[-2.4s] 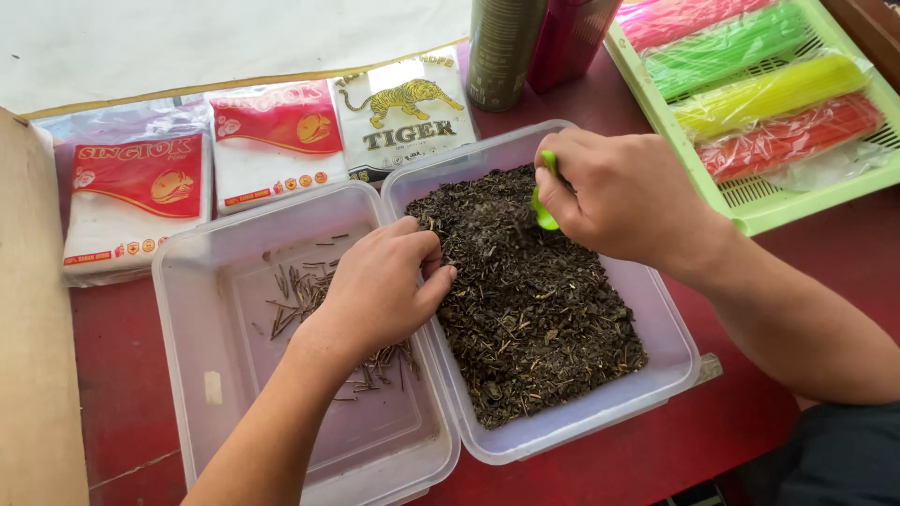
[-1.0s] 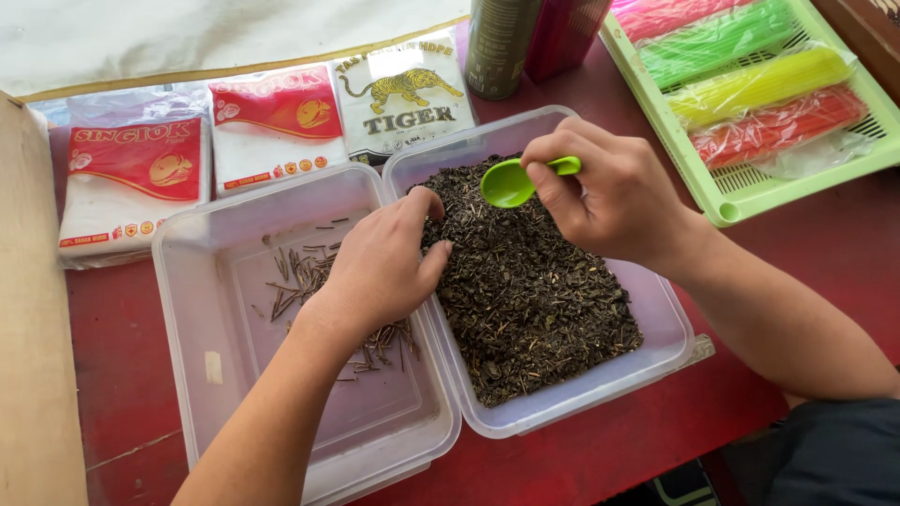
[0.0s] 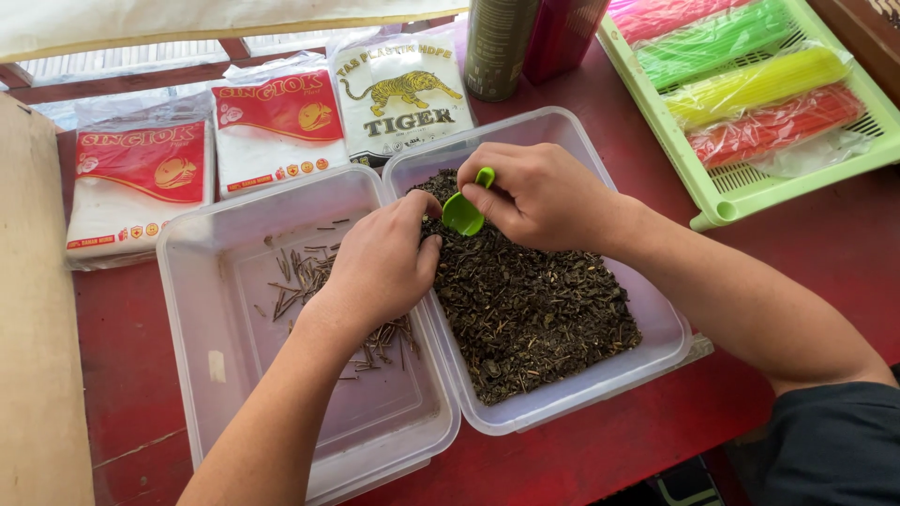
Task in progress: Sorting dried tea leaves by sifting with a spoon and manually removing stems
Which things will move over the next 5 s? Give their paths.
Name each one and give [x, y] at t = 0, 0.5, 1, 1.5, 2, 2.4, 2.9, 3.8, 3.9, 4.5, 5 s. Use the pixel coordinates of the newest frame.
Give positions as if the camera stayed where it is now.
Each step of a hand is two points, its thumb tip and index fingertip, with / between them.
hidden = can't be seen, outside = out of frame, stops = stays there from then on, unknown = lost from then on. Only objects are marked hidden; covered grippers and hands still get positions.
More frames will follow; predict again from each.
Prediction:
green plastic spoon: [468, 205] [520, 199] [567, 192] [564, 184] [562, 241] [538, 189] [575, 202] [545, 180] [547, 186] [544, 339] [522, 232]
left hand: [434, 241]/[436, 216] [436, 243]/[435, 234] [439, 245]/[435, 242] stops
right hand: [466, 187]/[469, 193] [520, 179]/[510, 186] [568, 159]/[575, 175] [572, 156]/[558, 167] [539, 213]/[564, 228] [537, 161]/[530, 166] [577, 168]/[584, 180] [560, 165]/[546, 164] [556, 182]/[548, 176] [524, 325]/[546, 334] [520, 200]/[525, 222]

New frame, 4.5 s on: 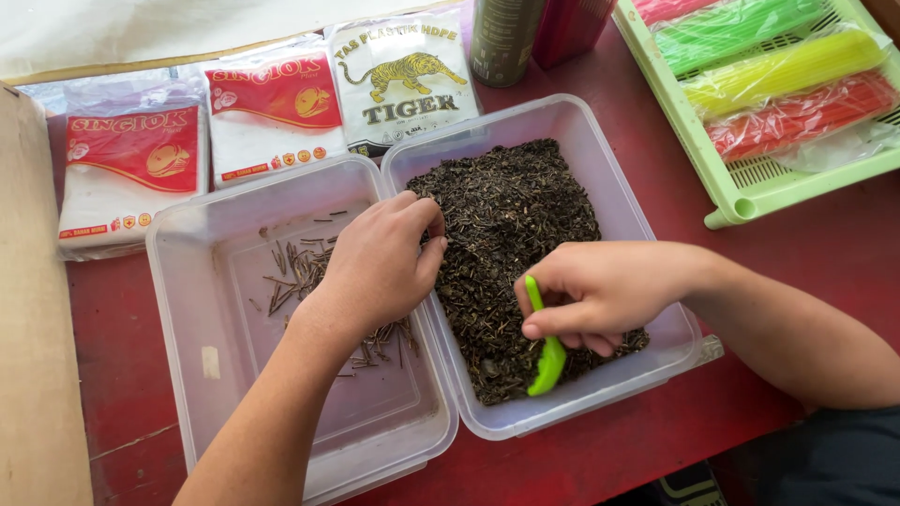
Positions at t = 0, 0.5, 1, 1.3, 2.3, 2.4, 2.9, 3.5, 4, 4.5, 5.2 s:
green plastic spoon: [547, 344] [526, 233] [582, 322] [554, 304] [565, 198] [562, 196] [566, 197] [550, 198] [554, 191] [533, 206] [540, 191]
small brown tea stem: hidden hidden hidden hidden hidden hidden hidden hidden [491, 227] [480, 230] [465, 234]
left hand: [439, 241]/[432, 239] [437, 240]/[429, 238] [428, 231]/[426, 207] [432, 238]/[428, 235] [435, 238]/[415, 244] [434, 239]/[416, 245] [432, 239]/[415, 243] [439, 241]/[416, 245] [444, 223]/[430, 246] [473, 234]/[459, 250] [449, 242]/[462, 242]
right hand: [526, 330]/[549, 340] [525, 199]/[529, 222] [565, 299]/[591, 313] [538, 286]/[558, 295] [573, 204]/[580, 198] [575, 201]/[580, 198] [587, 182]/[580, 178] [564, 171]/[558, 180] [577, 152]/[562, 169] [554, 175]/[533, 186] [559, 195]/[547, 197]

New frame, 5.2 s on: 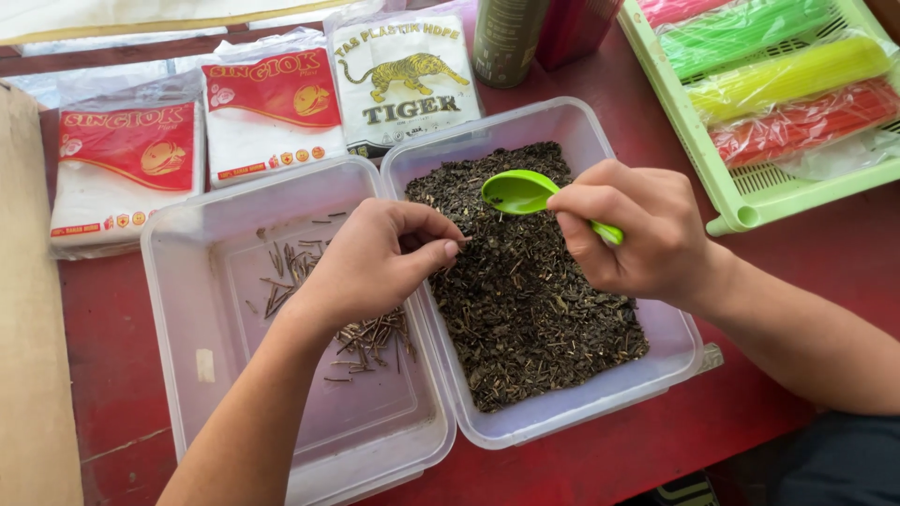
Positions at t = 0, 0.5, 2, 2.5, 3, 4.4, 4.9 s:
green plastic spoon: [543, 200] [558, 206] [553, 219] [549, 217] [552, 217] [551, 216] [561, 219]
left hand: [449, 249]/[463, 249] [453, 260]/[456, 255] [393, 281]/[372, 295] [449, 253]/[456, 240] [455, 252]/[456, 248] [458, 229]/[464, 225] [462, 237]/[471, 235]
right hand: [563, 204]/[551, 205] [591, 222]/[574, 215] [581, 229]/[568, 219] [579, 230]/[563, 219] [582, 229]/[567, 220] [583, 224]/[570, 218] [603, 249]/[586, 234]

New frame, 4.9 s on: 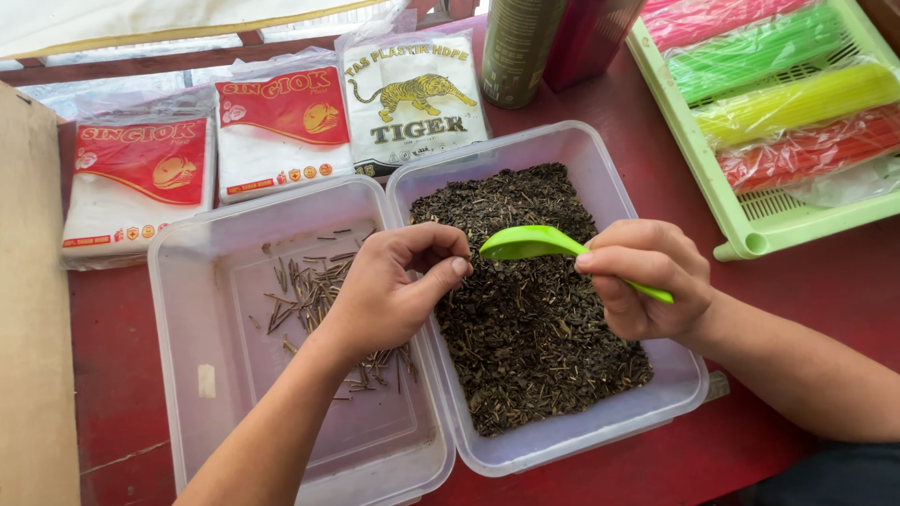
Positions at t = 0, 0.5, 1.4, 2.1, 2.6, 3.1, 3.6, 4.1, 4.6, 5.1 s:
green plastic spoon: [560, 245] [556, 243] [551, 244] [551, 244] [543, 250] [537, 249] [540, 242] [549, 240] [547, 238] [554, 227]
right hand: [601, 277]/[584, 260] [597, 285]/[578, 262] [590, 284]/[567, 267] [601, 296]/[568, 268] [585, 296]/[550, 270] [580, 295]/[547, 268] [581, 282]/[551, 258] [594, 281]/[567, 256] [592, 277]/[565, 253] [595, 271]/[570, 241]

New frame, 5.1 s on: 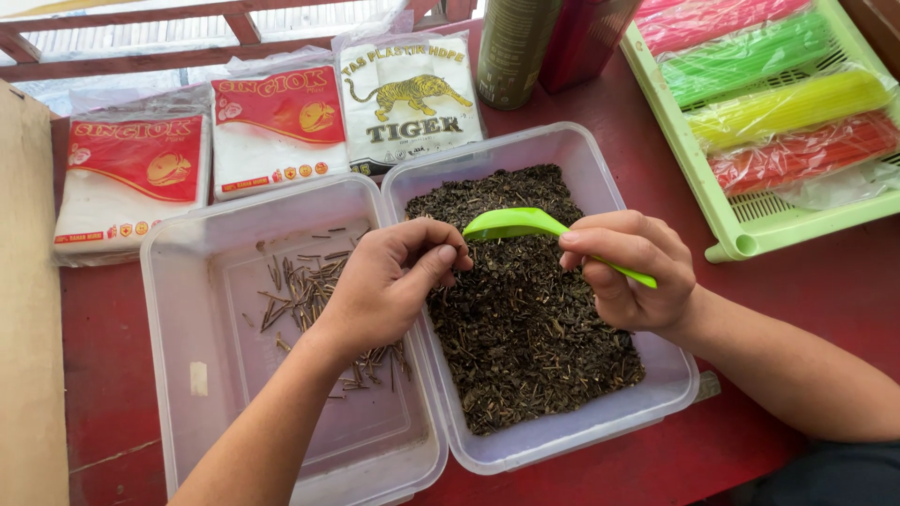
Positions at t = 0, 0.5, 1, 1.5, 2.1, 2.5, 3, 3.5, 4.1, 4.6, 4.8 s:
green plastic spoon: [548, 226] [555, 224] [559, 225] [557, 225] [552, 232] [547, 231] [548, 226] [549, 227] [563, 231] [559, 234] [561, 241]
left hand: [451, 247]/[467, 250] [448, 244]/[467, 246] [453, 265]/[473, 251] [396, 270]/[416, 270] [336, 295]/[348, 284] [440, 292]/[449, 285] [471, 299]/[481, 277] [483, 300]/[487, 289] [464, 249]/[474, 247] [471, 261]/[472, 256] [474, 265]/[476, 262]
right hand: [588, 270]/[564, 240] [596, 271]/[569, 239] [603, 271]/[575, 238] [610, 265]/[582, 236] [602, 272]/[572, 244] [582, 256]/[559, 233] [581, 246]/[561, 225] [582, 249]/[562, 228] [602, 261]/[580, 236] [599, 275]/[575, 245] [602, 284]/[577, 254]

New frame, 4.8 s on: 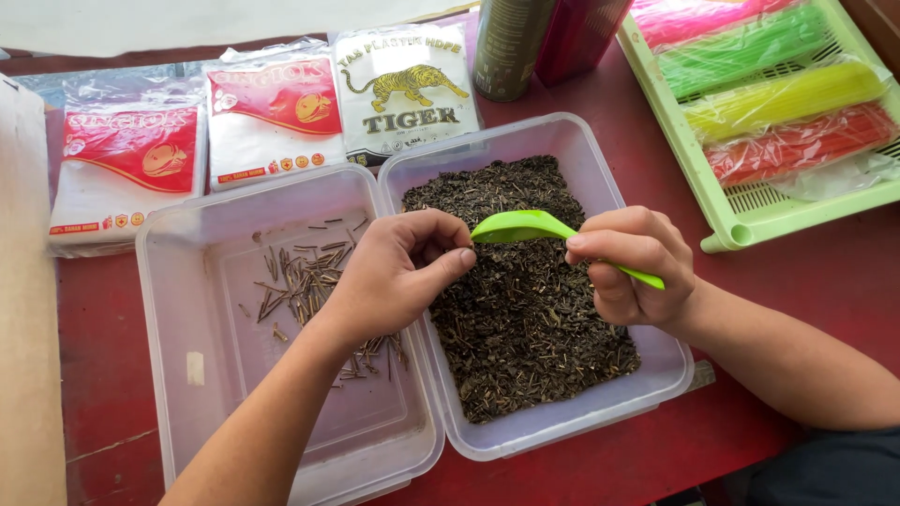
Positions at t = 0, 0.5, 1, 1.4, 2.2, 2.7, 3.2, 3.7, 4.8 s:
green plastic spoon: [557, 229] [555, 234] [553, 235] [552, 235] [544, 256] [560, 225] [557, 223] [558, 224] [556, 217]
left hand: [471, 254]/[473, 251] [471, 259]/[475, 254] [470, 263]/[472, 259] [473, 261]/[473, 257] [470, 251]/[476, 251] [468, 248]/[485, 245] [465, 246]/[484, 241] [463, 246]/[476, 241] [445, 255]/[458, 245]
right hand: [597, 271]/[573, 241] [599, 275]/[572, 243] [596, 274]/[570, 245] [594, 276]/[564, 248] [586, 293]/[553, 267] [604, 269]/[581, 236] [600, 263]/[576, 235] [600, 265]/[576, 236] [597, 253]/[574, 224]

